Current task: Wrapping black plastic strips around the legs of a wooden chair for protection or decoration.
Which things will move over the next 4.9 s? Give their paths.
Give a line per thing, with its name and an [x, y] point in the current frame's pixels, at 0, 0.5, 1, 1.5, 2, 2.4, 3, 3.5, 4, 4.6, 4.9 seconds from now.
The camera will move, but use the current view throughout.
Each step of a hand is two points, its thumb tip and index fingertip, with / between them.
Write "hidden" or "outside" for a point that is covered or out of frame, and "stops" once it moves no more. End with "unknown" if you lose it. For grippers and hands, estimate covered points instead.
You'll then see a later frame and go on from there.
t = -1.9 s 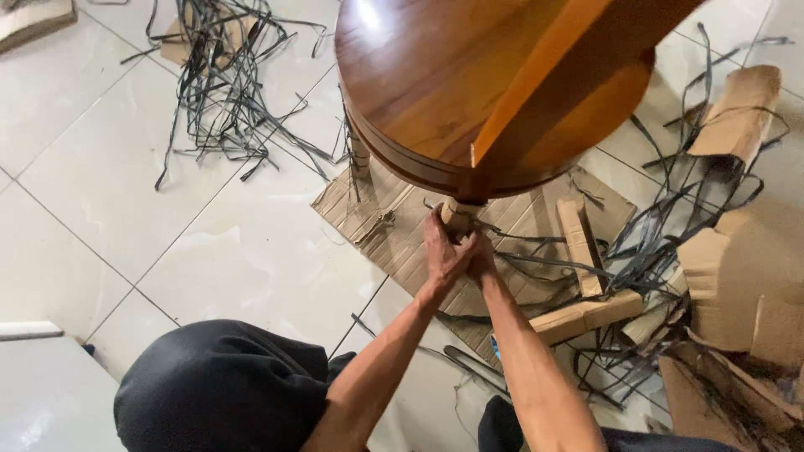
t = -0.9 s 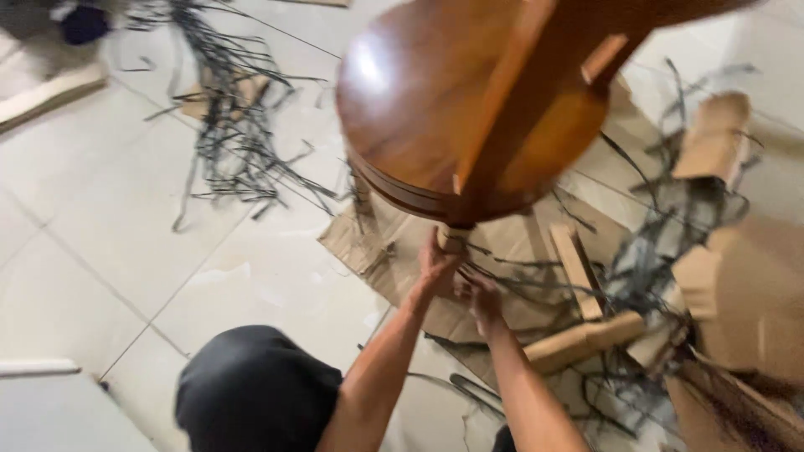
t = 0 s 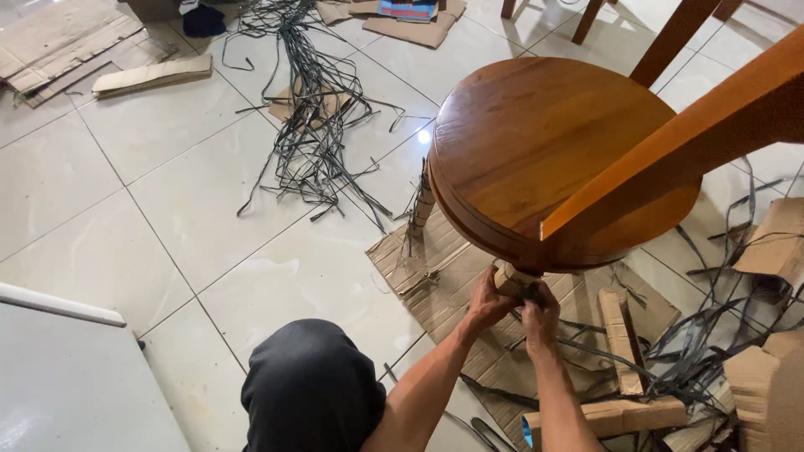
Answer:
short black plastic strip: [529, 293] [511, 292] [496, 293] [486, 285] [461, 278] [480, 301] [477, 301] [482, 304] [483, 306] [484, 308] [494, 304]
left hand: [522, 299]/[504, 278] [507, 298]/[487, 260] [485, 263]/[488, 265] [477, 264]/[489, 264] [485, 280]/[490, 278] [489, 287]/[491, 285] [489, 294]/[487, 292] [496, 303]/[493, 302] [489, 306]/[493, 306] [473, 304]/[476, 303] [481, 310]/[480, 308]
right hand: [522, 292]/[520, 283] [507, 295]/[507, 277] [494, 302]/[497, 271] [499, 293]/[503, 278] [516, 302]/[512, 303] [503, 309]/[495, 309] [492, 309]/[485, 310] [481, 321]/[479, 319] [495, 288]/[500, 293] [512, 294]/[511, 299] [512, 297]/[510, 297]

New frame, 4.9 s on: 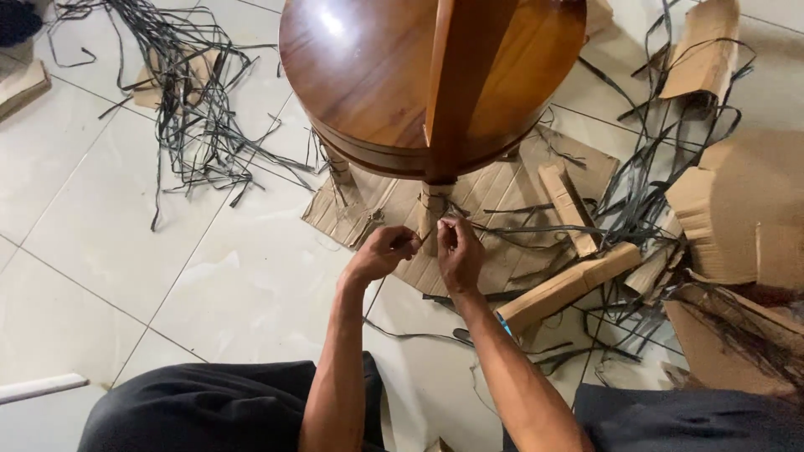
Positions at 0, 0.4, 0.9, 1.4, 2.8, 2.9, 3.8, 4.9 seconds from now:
short black plastic strip: [427, 236] [425, 236] [432, 228] [437, 228] [419, 216] [417, 212] [431, 210] [426, 224]
left hand: [417, 247]/[417, 244] [413, 248]/[416, 243] [429, 215]/[432, 218] [427, 218]/[429, 219] [393, 199]/[392, 221] [392, 194]/[392, 216] [420, 211]/[419, 205] [423, 213]/[421, 212]
right hand: [441, 223]/[441, 223] [433, 229]/[431, 223] [435, 225]/[438, 233] [435, 226]/[438, 224] [433, 227]/[427, 235] [434, 226]/[431, 230] [445, 224]/[437, 227] [423, 235]/[414, 234]

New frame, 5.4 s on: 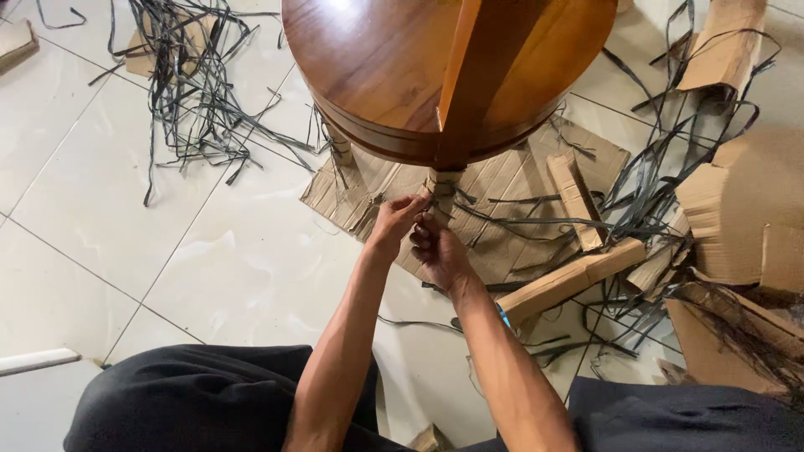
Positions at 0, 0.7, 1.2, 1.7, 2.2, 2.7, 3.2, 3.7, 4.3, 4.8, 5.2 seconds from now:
short black plastic strip: [427, 210] [434, 206] [434, 203] [435, 201] [435, 200] [440, 195] stops
thin black plastic strip: hidden hidden hidden hidden hidden hidden hidden hidden [516, 277] [461, 247] [436, 254]
left hand: [429, 196]/[428, 203] [433, 203]/[429, 200] [430, 205]/[427, 196] [432, 201]/[428, 195] [432, 202]/[429, 199] [417, 184]/[420, 189] [413, 182]/[415, 184] [429, 210]/[411, 190] [433, 216]/[413, 200] [418, 249]/[406, 248] [420, 270]/[418, 265]
right hand: [426, 216]/[420, 220] [439, 209]/[433, 214] [443, 198]/[434, 210] [437, 203]/[432, 213] [438, 204]/[436, 214] [455, 203]/[449, 214] [470, 218]/[462, 230] [461, 259]/[458, 258] [491, 265]/[514, 262] [419, 283]/[433, 261] [393, 312]/[394, 291]

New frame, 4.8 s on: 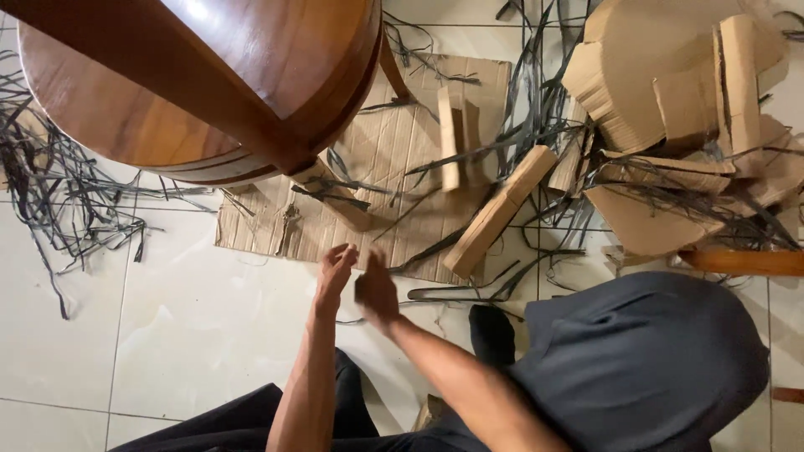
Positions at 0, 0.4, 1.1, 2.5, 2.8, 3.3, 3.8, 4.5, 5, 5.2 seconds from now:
thin black plastic strip: [392, 226] [375, 241] [381, 248] [342, 223] [337, 243] [298, 211] [261, 300] [237, 304] [119, 354] [125, 352]
left hand: [355, 243]/[348, 245] [367, 262]/[366, 257] [379, 274]/[370, 268] [331, 235]/[347, 232] [350, 258]/[357, 245] [256, 337]/[267, 341] [245, 312]/[271, 311] [199, 318]/[229, 343] [124, 349]/[149, 356] [122, 344]/[150, 358]
right hand: [364, 278]/[371, 251] [350, 316]/[345, 295] [468, 225]/[490, 215] [363, 250]/[363, 247] [340, 248]/[339, 248] [330, 169]/[325, 190] [281, 329]/[299, 314] [302, 282]/[295, 284] [422, 209]/[427, 202] [438, 183]/[445, 183]

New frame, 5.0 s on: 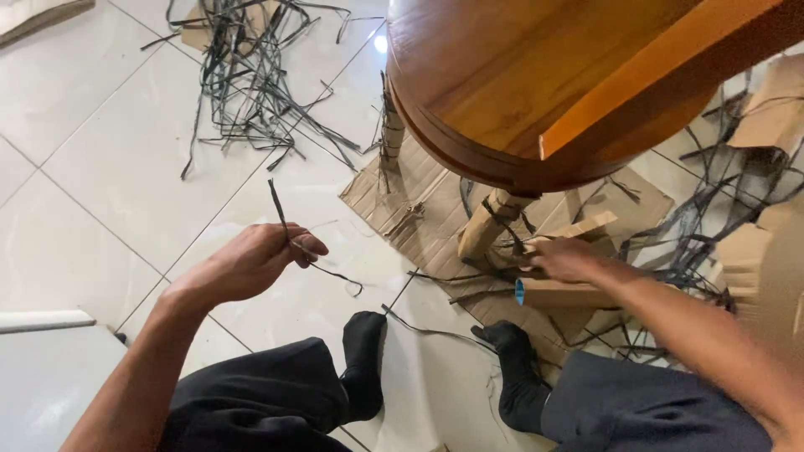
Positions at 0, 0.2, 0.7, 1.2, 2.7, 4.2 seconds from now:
thin black plastic strip: [299, 246] [305, 247] [308, 235] [331, 231] hidden [506, 245]
left hand: [310, 244]/[315, 262] [314, 239]/[313, 264] [318, 235]/[323, 257] [333, 226]/[339, 246] [284, 311]/[274, 309] [502, 248]/[476, 208]
right hand: [535, 263]/[535, 259] [557, 249]/[555, 252] [525, 258]/[528, 253] [485, 283]/[504, 286] [542, 271]/[550, 269] [511, 227]/[507, 222]

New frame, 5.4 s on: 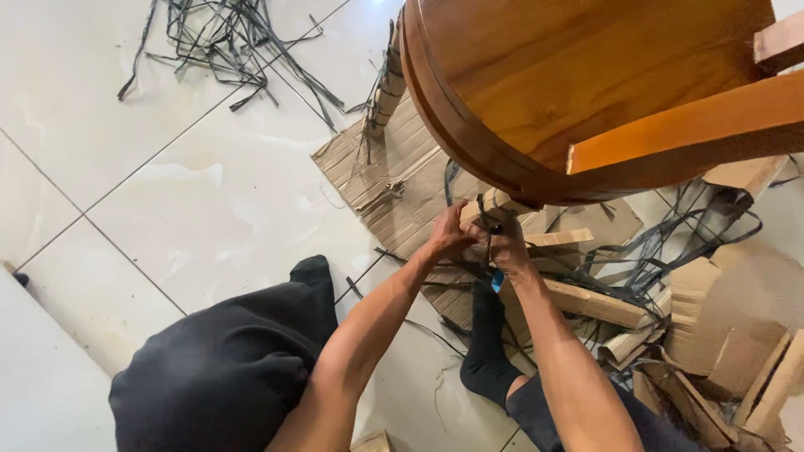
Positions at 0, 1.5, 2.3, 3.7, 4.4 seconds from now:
thin black plastic strip: [484, 231] [455, 239] [462, 245] [469, 239] [469, 241]
left hand: [479, 236]/[473, 203] [454, 224]/[456, 219] [468, 241]/[460, 246] [459, 252]/[463, 240] [456, 241]/[453, 246]
right hand: [458, 229]/[472, 228] [492, 242]/[491, 242] [466, 248]/[462, 252] [472, 228]/[469, 225] [486, 250]/[481, 243]

